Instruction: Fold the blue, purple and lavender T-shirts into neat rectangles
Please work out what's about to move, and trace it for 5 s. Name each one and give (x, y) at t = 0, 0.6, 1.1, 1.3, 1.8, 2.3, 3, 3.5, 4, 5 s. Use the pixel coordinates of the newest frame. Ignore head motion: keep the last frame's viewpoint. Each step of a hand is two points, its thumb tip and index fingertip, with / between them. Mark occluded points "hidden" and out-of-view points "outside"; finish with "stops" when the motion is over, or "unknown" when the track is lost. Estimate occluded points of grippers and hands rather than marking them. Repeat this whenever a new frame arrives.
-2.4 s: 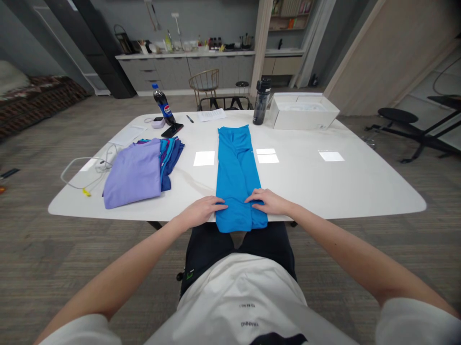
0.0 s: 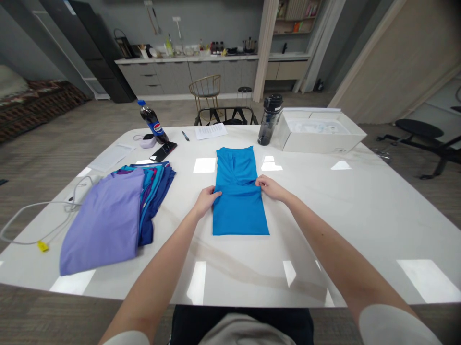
blue T-shirt: (238, 191) (238, 190) (240, 179) (238, 173) (237, 174) (237, 176) (238, 172) (237, 176) (239, 184) (254, 223)
left hand: (223, 192)/(223, 191) (224, 188)/(223, 190) (227, 155)/(228, 155) (227, 144)/(226, 146) (222, 142)/(220, 136) (234, 156)/(231, 151) (236, 179)/(233, 170) (232, 202)/(226, 186) (214, 208)/(219, 208) (244, 221)/(242, 205)
right hand: (261, 185)/(256, 188) (251, 189)/(259, 193) (262, 157)/(263, 163) (254, 146)/(256, 149) (252, 142)/(255, 139) (238, 154)/(242, 149) (243, 178)/(246, 169) (248, 201)/(251, 189) (262, 207)/(263, 210) (264, 204)/(267, 205)

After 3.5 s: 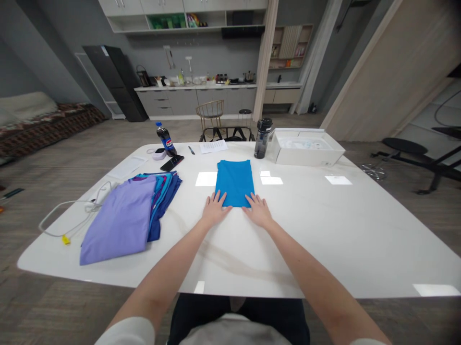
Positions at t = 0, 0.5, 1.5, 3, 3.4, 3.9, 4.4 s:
blue T-shirt: (235, 183) (236, 188) (246, 219) (343, 208) stops
lavender printed T-shirt: (120, 219) (120, 219) (120, 219) (120, 219) (124, 219) (123, 218) (152, 187)
left hand: (230, 205)/(225, 192) (214, 210)/(219, 211) (240, 222)/(238, 208) (207, 203)/(209, 194) (132, 198)/(127, 196) (121, 193)/(122, 195) (210, 164)/(214, 165)
right hand: (244, 205)/(247, 195) (256, 210)/(257, 213) (258, 208)/(262, 209) (228, 208)/(226, 209) (176, 212)/(174, 214) (195, 215)/(194, 217) (235, 192)/(234, 194)

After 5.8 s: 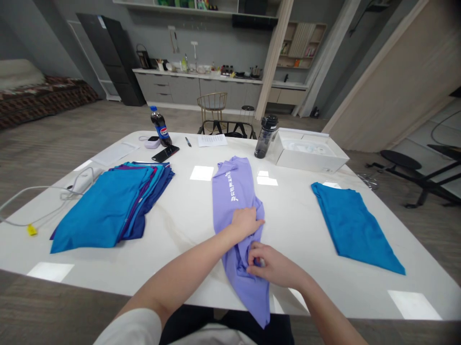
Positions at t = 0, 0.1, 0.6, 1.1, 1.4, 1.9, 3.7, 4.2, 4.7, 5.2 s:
lavender printed T-shirt: (238, 220) (239, 221) (214, 216) (224, 212) (218, 233) (226, 229) (225, 223) (226, 214) (229, 205) (229, 207)
left hand: (262, 221)/(254, 215) (260, 222)/(257, 218) (188, 198)/(185, 198) (194, 198)/(200, 195) (191, 220)/(192, 211) (212, 179)/(215, 175) unknown
right hand: (249, 272)/(253, 272) (249, 274)/(254, 273) (228, 261)/(231, 248) (264, 219)/(260, 217) (251, 257)/(250, 252) (238, 191)/(240, 194) (284, 169)/(284, 172) (254, 169)/(254, 166) (256, 166)/(263, 162) (255, 176)/(255, 174)

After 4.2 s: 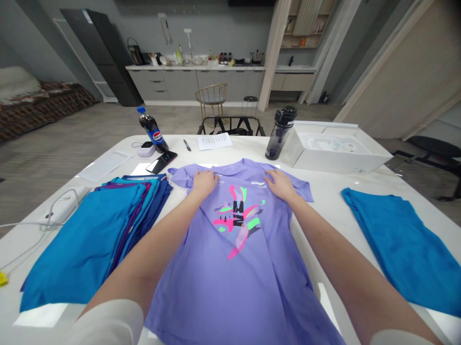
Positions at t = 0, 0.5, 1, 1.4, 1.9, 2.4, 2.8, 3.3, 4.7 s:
lavender printed T-shirt: (238, 243) (241, 231) (242, 234) (239, 231) (241, 244) (243, 255) (242, 255) (245, 251) (252, 240)
left hand: (216, 174)/(212, 175) (227, 167)/(220, 159) (223, 189)/(220, 182) (215, 255)/(212, 246) (220, 303)/(215, 286) (216, 233)/(215, 218) (216, 185)/(213, 177) (216, 177)/(209, 169) (198, 175)/(193, 166)
right hand: (268, 177)/(267, 173) (270, 172)/(277, 165) (271, 188)/(270, 184) (265, 257)/(265, 248) (278, 291)/(281, 282) (277, 239)/(277, 228) (273, 189)/(271, 183) (288, 183)/(290, 177) (269, 172)/(271, 170)

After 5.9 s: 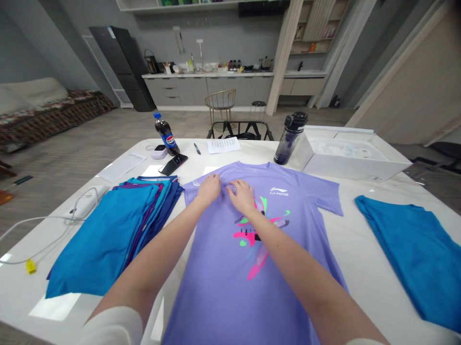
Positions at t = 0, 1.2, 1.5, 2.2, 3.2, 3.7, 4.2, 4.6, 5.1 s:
left hand: (219, 181)/(219, 178) (247, 182)/(243, 173) (246, 183)/(244, 176) (241, 271)/(242, 248) (281, 186)/(286, 183) (280, 169)/(280, 167) unknown
right hand: (231, 186)/(231, 183) (270, 182)/(274, 174) (266, 207)/(270, 195) (268, 246)/(270, 226) (332, 198)/(335, 195) (332, 188)/(333, 190) (272, 153)/(276, 160) (274, 171)/(270, 165) (268, 160)/(267, 159)

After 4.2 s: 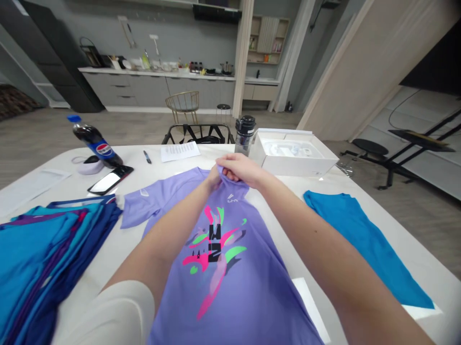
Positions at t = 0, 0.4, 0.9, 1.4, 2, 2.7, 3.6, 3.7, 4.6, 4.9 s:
lavender printed T-shirt: (216, 260) (218, 260) (212, 258) (212, 258) (211, 257) (212, 267) (205, 267) (201, 274) (193, 276) (192, 275)
right hand: (217, 159)/(222, 167) (232, 176)/(228, 169) (226, 164)/(225, 163) (224, 169)/(223, 165) (236, 167)/(235, 164) (235, 247)/(245, 240) outside outside outside outside

